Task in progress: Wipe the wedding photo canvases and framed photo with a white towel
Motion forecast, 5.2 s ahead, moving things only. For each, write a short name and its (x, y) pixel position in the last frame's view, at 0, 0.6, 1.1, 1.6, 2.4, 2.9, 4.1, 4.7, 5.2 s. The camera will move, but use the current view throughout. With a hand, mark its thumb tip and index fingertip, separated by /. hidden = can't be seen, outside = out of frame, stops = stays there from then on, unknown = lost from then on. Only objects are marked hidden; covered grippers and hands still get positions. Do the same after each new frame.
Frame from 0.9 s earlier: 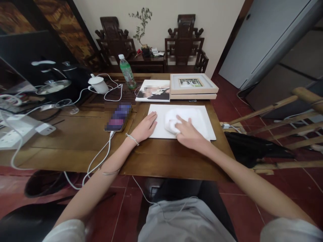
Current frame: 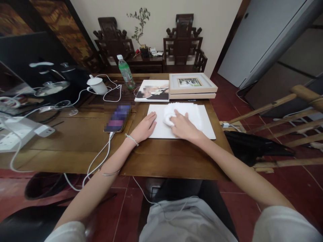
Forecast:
white towel: (183, 115) (178, 110) (178, 128) (179, 109) (182, 109) (169, 103) (198, 104) (211, 134) (200, 106)
right hand: (175, 126)/(169, 125) (168, 116)/(163, 116) (167, 142)/(162, 141) (166, 116)/(161, 115) (170, 116)/(168, 117) (155, 106)/(154, 106) (195, 107)/(193, 108) (211, 147)/(211, 151) (196, 110)/(194, 112)

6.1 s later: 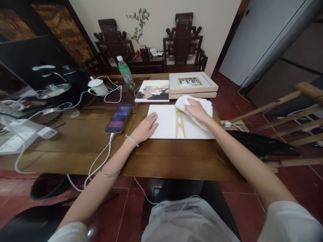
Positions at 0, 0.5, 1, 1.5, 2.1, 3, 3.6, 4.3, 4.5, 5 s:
white towel: (196, 108) (190, 133) (182, 106) (187, 134) (180, 114) (170, 113) (179, 108) (198, 103) (207, 117) (202, 110)
left hand: (158, 124)/(159, 117) (158, 124)/(160, 117) (158, 124)/(159, 116) (158, 124)/(159, 116) (157, 123)/(158, 115) (151, 113)/(154, 108) (158, 123)/(159, 115) stops
right hand: (187, 109)/(183, 108) (184, 151)/(175, 153) (175, 113)/(170, 114) (179, 151)/(175, 154) (169, 126)/(164, 125) (161, 122)/(155, 121) (170, 114)/(167, 114) (195, 106)/(191, 107) (208, 127)/(205, 130) (202, 116)/(199, 119)

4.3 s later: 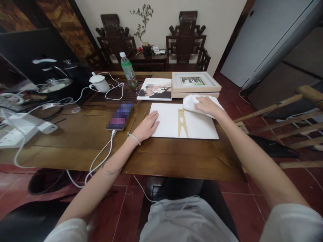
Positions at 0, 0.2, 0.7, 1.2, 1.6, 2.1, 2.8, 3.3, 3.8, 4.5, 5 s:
white towel: (201, 104) (209, 118) (204, 110) (211, 127) (202, 114) (190, 124) (177, 108) (199, 115) (213, 114) (195, 107) (227, 125)
black wedding canvas with white back: (183, 121) (183, 121) (183, 121) (183, 121) (183, 121) (183, 121) (183, 121) (183, 121) (183, 119) (174, 99) (200, 111)
left hand: (159, 122)/(161, 115) (159, 122)/(161, 115) (159, 122)/(160, 115) (159, 122)/(161, 115) (159, 122)/(161, 115) (159, 122)/(161, 115) (153, 111)/(156, 107) (158, 119)/(157, 112) (150, 109)/(151, 104) (112, 45)/(145, 33) (165, 132)/(168, 132)
right hand: (198, 106)/(193, 107) (210, 128)/(207, 130) (204, 117)/(201, 119) (210, 141)/(206, 144) (199, 117)/(197, 118) (180, 137)/(173, 136) (167, 119)/(161, 118) (201, 126)/(201, 127) (213, 121)/(210, 122) (189, 130)/(186, 121) (227, 98)/(229, 97)

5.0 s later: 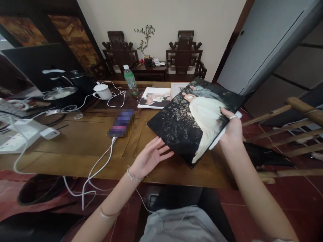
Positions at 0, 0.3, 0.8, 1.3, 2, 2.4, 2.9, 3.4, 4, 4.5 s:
white towel: (222, 133) (217, 145) (221, 110) (213, 121) (202, 138) stops
black wedding canvas with white back: (194, 121) (182, 142) (156, 143) (143, 135) (145, 132) (144, 130) (145, 121) (150, 105) (149, 104) (152, 106)
white wedding portrait canvas: (155, 97) (155, 97) (155, 97) (155, 97) (154, 97) (151, 93) (152, 86) (147, 80) (152, 92) (153, 92)
left hand: (163, 139)/(166, 139) (168, 160)/(170, 156) (148, 165)/(147, 164) (141, 158)/(137, 159) (139, 155)/(137, 148) (140, 153)/(137, 144) (142, 138)/(138, 130) (149, 113)/(150, 112) (155, 108)/(152, 105) (150, 101)/(154, 102)
right hand: (220, 108)/(222, 107) (209, 120)/(205, 120) (218, 126)/(219, 132) unknown

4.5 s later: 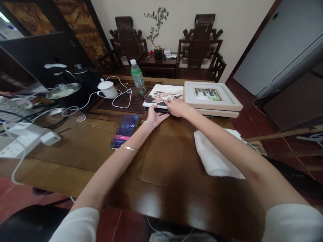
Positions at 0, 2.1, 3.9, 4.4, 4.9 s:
white towel: (218, 155) (218, 155) (224, 144) (283, 163) (267, 128)
black wedding canvas with white back: (160, 110) (154, 113) stops
wood-framed garden wedding photo: (209, 94) (206, 96) hidden (173, 151) (189, 146)
left hand: (159, 105)/(163, 105) (180, 98)/(176, 100) unknown
right hand: (170, 108)/(164, 101) (228, 102)/(232, 103) (215, 161)/(213, 161) outside/(308, 137) (272, 143)/(273, 133)

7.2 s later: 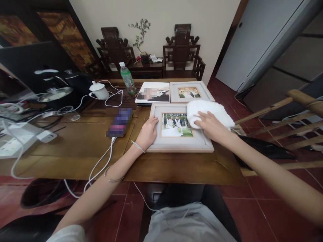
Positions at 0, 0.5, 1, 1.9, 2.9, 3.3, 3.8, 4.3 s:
white towel: (208, 114) (206, 110) (215, 129) (215, 134) (192, 136) (189, 104) (193, 133) (188, 107)
right hand: (207, 124)/(196, 126) (205, 121)/(194, 120) (217, 145)/(200, 143) (213, 147)/(198, 147) (199, 151)/(179, 148) (192, 116)/(178, 114) (195, 150)/(177, 147) (188, 120)/(176, 117)

